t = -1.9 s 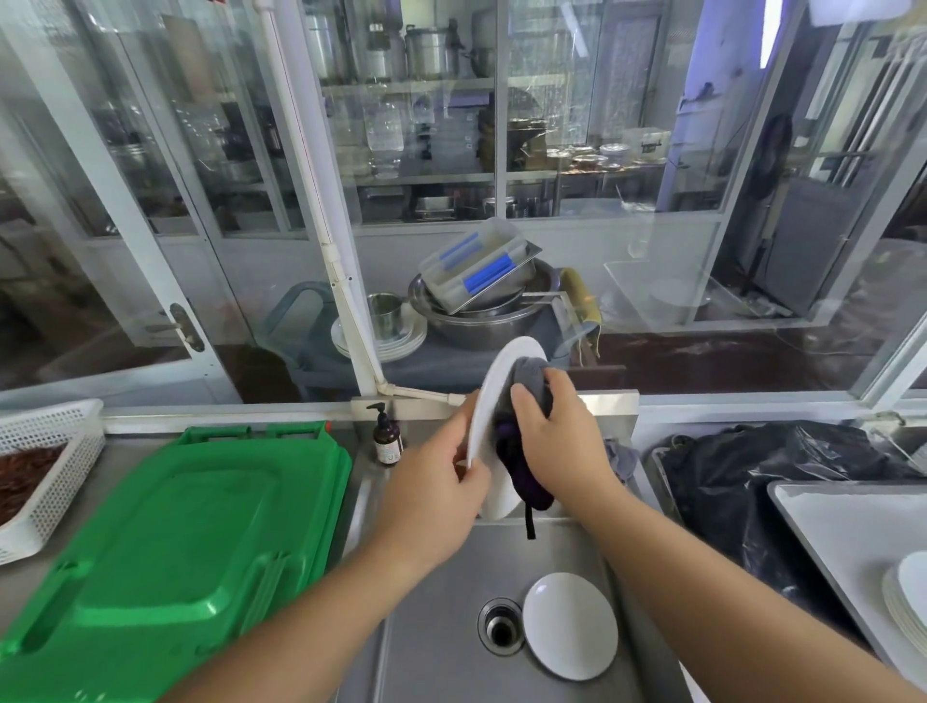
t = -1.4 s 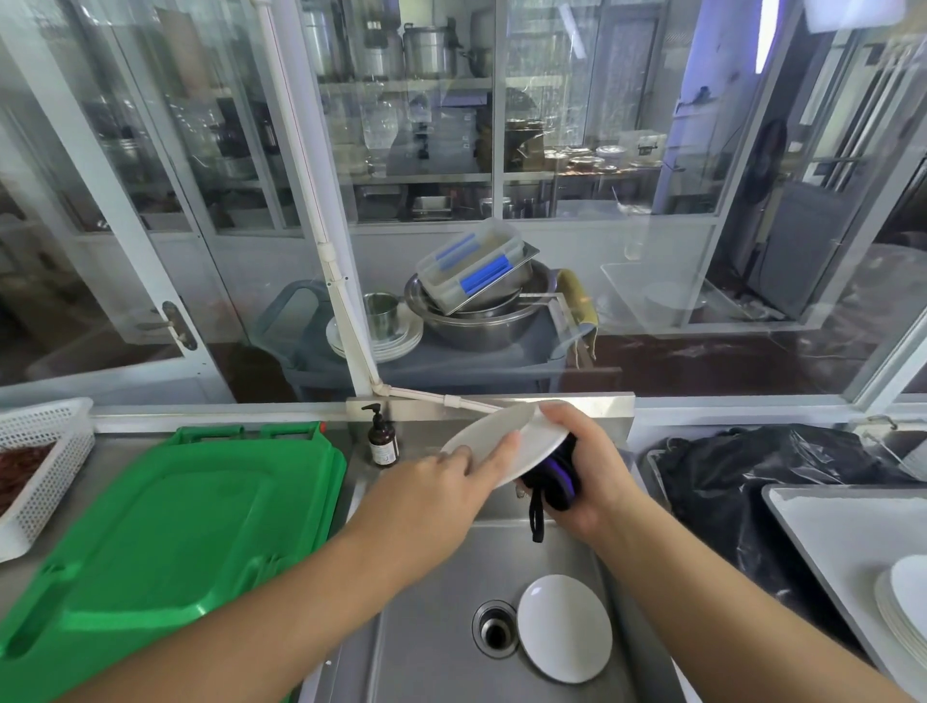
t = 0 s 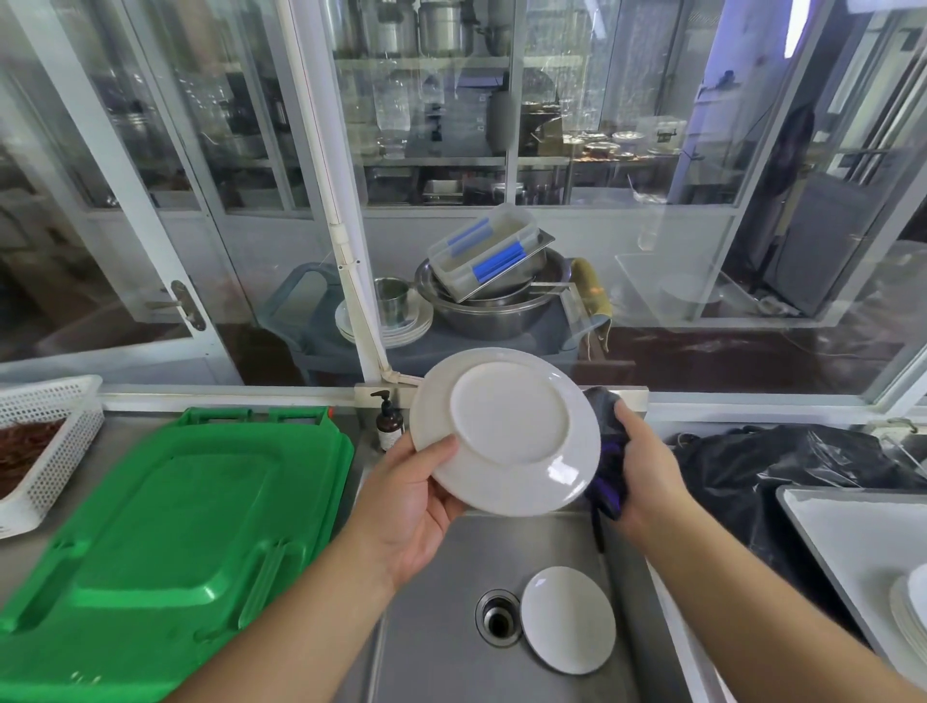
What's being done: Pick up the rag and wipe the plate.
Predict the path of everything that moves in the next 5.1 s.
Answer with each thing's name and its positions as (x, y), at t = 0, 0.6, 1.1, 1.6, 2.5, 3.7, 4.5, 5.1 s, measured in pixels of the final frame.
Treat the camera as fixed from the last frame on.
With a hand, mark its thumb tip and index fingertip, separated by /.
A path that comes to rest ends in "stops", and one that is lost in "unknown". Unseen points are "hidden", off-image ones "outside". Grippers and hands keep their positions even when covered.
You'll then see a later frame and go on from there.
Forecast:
white round plate: (505, 431) (515, 506) (501, 439) (499, 429) (519, 438) (512, 430) (489, 409) (479, 389)
gray and purple rag: (607, 452) (459, 387) (535, 347) (577, 453) (578, 386) (587, 386) (575, 427) (557, 435)
left hand: (461, 443)/(462, 411) (488, 477)/(499, 452) (474, 462)/(483, 424) (488, 469)/(487, 421) (475, 416)/(499, 406) (466, 413)/(474, 394) (465, 392)/(464, 368) (462, 409)/(463, 382)
right hand: (607, 401)/(585, 418) (468, 432)/(458, 407) (524, 344)/(527, 346) (574, 403)/(561, 414) (566, 352)/(555, 358) (572, 362)/(566, 360) (561, 395)/(558, 386) (547, 404)/(546, 412)

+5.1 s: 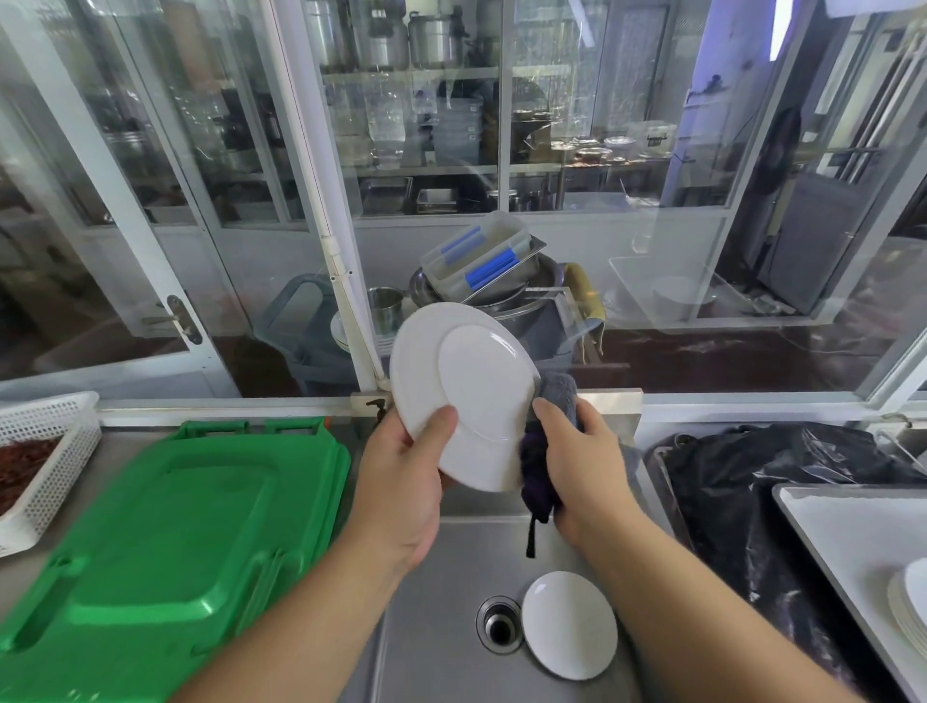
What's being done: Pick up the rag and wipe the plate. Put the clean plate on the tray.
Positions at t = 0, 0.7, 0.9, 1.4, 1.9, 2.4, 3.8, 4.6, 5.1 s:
white round plate: (466, 396) (469, 423) (453, 408) (488, 451) (452, 429) (470, 436) (490, 433) (474, 438) (485, 497)
gray and purple rag: (545, 439) (555, 429) (538, 435) (499, 372) (483, 428) (529, 414) (561, 493) (554, 514) (586, 584)
left hand: (450, 415)/(451, 388) (427, 407)/(436, 393) (426, 406)/(434, 392) (461, 437)/(470, 428) (443, 435)/(455, 417) (452, 431)/(460, 416) (455, 495)/(510, 446) (377, 418)/(392, 409) (405, 476)/(424, 470)
right hand: (535, 408)/(534, 417) (546, 398)/(544, 384) (529, 418)/(537, 436) (489, 386)/(490, 368) (474, 451)/(477, 444) (518, 410)/(534, 414) (546, 414)/(516, 418) (546, 423)/(511, 415) (554, 508)/(543, 498)

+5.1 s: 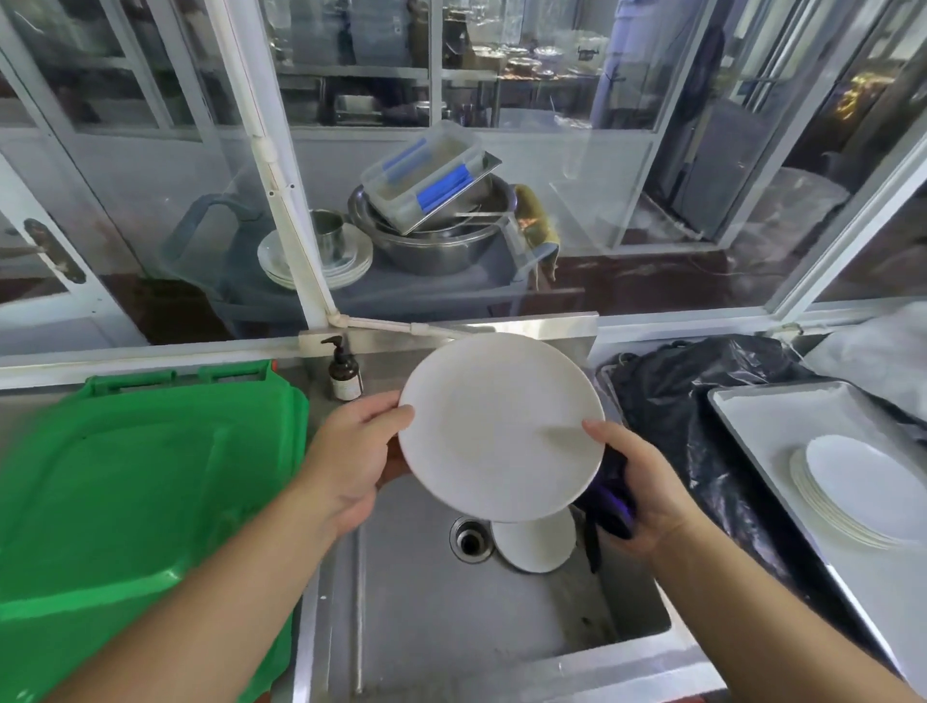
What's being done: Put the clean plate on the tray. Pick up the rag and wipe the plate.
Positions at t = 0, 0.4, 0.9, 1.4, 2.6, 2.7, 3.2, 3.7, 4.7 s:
white round plate: (501, 426) (633, 473) outside outside (918, 489) (906, 489) (877, 486) (862, 487) (857, 482)
gray and purple rag: (608, 496) (762, 551) outside outside outside outside outside (919, 465) outside
left hand: (411, 414)/(434, 406) (548, 443)/(577, 437) outside outside (872, 483)/(871, 473) (863, 487)/(872, 483) (837, 489)/(849, 495) (828, 487)/(847, 498) (853, 487)/(855, 500)
right hand: (576, 430)/(553, 421) (730, 502)/(714, 488) outside outside outside outside outside outside/(908, 461) outside

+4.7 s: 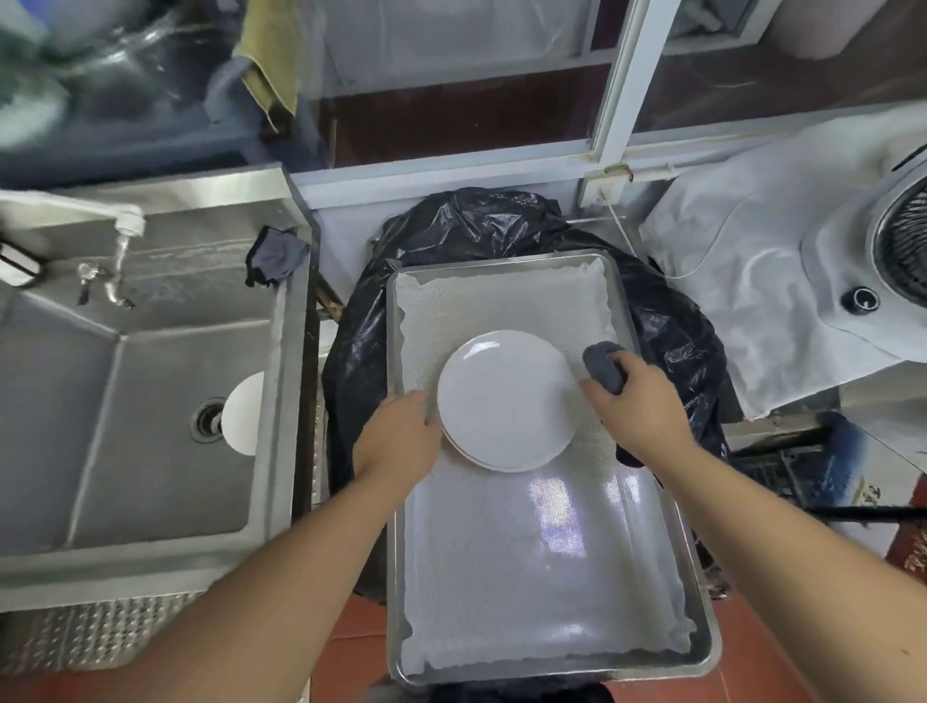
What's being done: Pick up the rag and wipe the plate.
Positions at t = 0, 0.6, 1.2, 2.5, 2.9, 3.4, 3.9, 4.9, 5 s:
gray and purple rag: (605, 371) (422, 435) outside (16, 458) (88, 454) (201, 436) (262, 426) stops
left hand: (423, 407)/(429, 422) (273, 546)/(273, 525) outside outside outside/(10, 475) (104, 461)/(122, 451) (210, 433)/(208, 437) (220, 433)/(224, 425) (216, 435)/(224, 428)
right hand: (590, 383)/(602, 388) (409, 457)/(414, 431) outside/(27, 686) outside/(29, 459) (71, 468)/(94, 468) (185, 443)/(209, 438) (245, 437)/(267, 428) stops

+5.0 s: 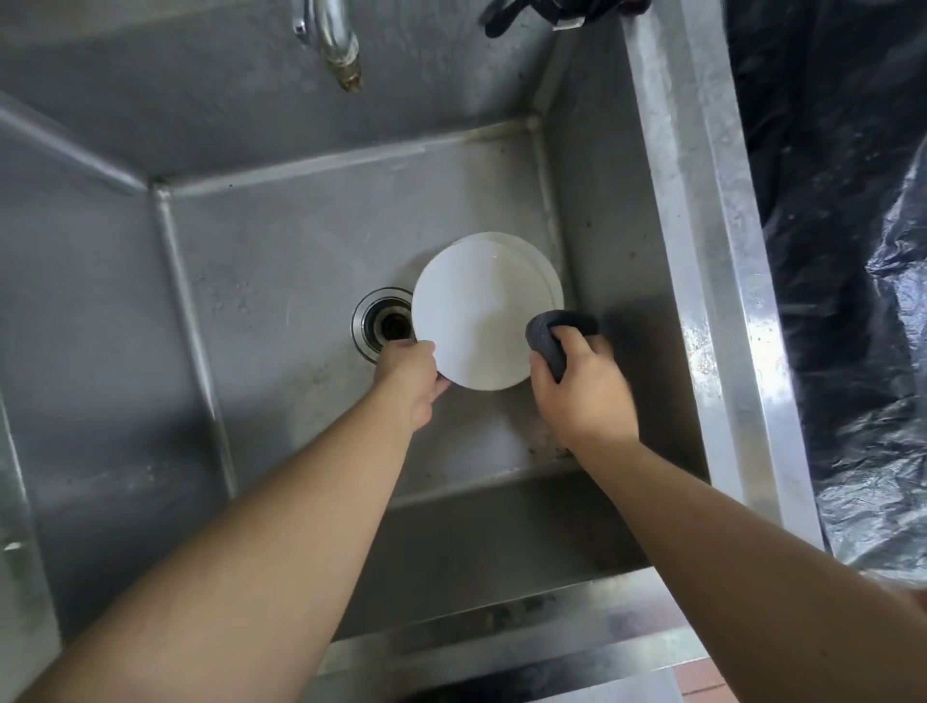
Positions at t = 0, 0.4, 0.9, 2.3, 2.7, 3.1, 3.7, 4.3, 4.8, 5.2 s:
gray and purple rag: (553, 338) (565, 362) (542, 458) hidden hidden hidden hidden hidden hidden hidden
white round plate: (484, 312) (466, 335) (295, 463) hidden hidden hidden hidden hidden hidden hidden
left hand: (431, 354)/(431, 340) (430, 372)/(426, 344) (271, 495)/(261, 445) unknown
right hand: (538, 353)/(553, 331) (547, 379)/(563, 358) (524, 461)/(533, 470) unknown

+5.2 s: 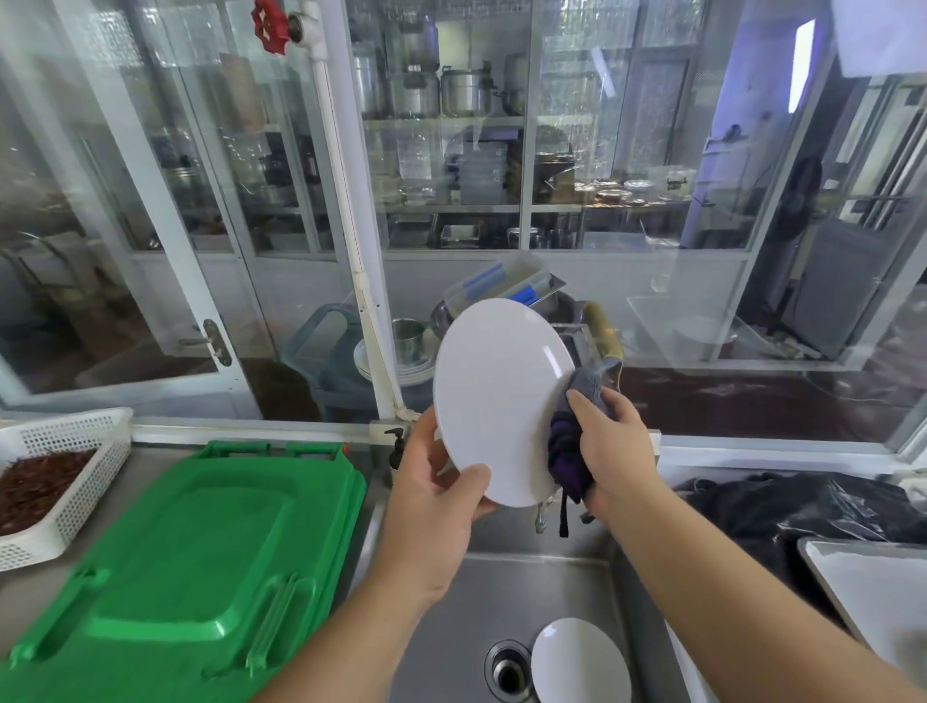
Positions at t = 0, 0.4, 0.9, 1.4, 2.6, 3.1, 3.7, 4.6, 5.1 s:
gray and purple rag: (574, 435) (583, 396) (577, 417) (590, 403) (600, 400) (521, 446) (563, 349) (560, 385) (539, 429)
white round plate: (504, 401) (516, 435) (513, 394) (520, 417) (523, 413) (517, 399) (517, 388) (515, 394) (521, 377)
left hand: (487, 477)/(457, 403) (459, 421)/(468, 387) (490, 431)/(482, 376) (485, 409)/(474, 391) (462, 424)/(476, 383) (475, 429)/(480, 375) (482, 427)/(482, 374) (489, 439)/(484, 375) (496, 446)/(506, 363)
right hand: (569, 397)/(581, 386) (567, 373)/(577, 348) (580, 373)/(599, 359) (580, 376)/(600, 350) (589, 380)/(604, 351) (513, 462)/(523, 455) (562, 347)/(565, 324) (553, 370)/(558, 350) (540, 378)/(525, 383)

